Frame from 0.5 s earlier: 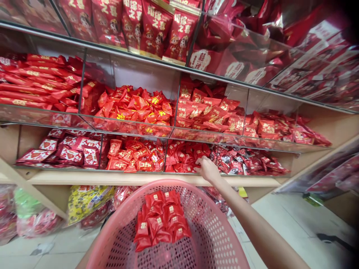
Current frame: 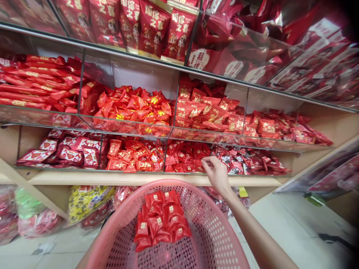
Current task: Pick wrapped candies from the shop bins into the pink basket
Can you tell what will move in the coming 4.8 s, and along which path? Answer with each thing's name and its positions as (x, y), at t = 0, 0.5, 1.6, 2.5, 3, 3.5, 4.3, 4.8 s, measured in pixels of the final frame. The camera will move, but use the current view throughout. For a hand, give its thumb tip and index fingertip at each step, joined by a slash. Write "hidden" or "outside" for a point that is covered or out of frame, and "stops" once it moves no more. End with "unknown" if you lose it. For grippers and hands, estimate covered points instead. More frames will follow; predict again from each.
red wrapped candy with gold label: hidden (190, 184) (175, 227) (171, 261) (184, 224) (177, 210) (169, 195) (169, 195)
right hand: (203, 161)/(201, 162) (202, 182)/(202, 185) (194, 225)/(191, 227) outside/(173, 242) (186, 222)/(182, 216) unknown

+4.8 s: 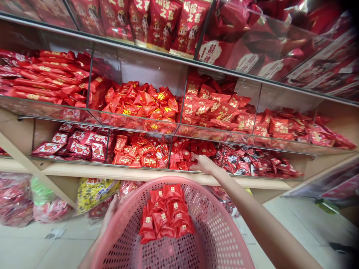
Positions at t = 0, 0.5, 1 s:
right hand: (192, 167)/(191, 162) (192, 171)/(194, 166) (199, 169)/(197, 163)

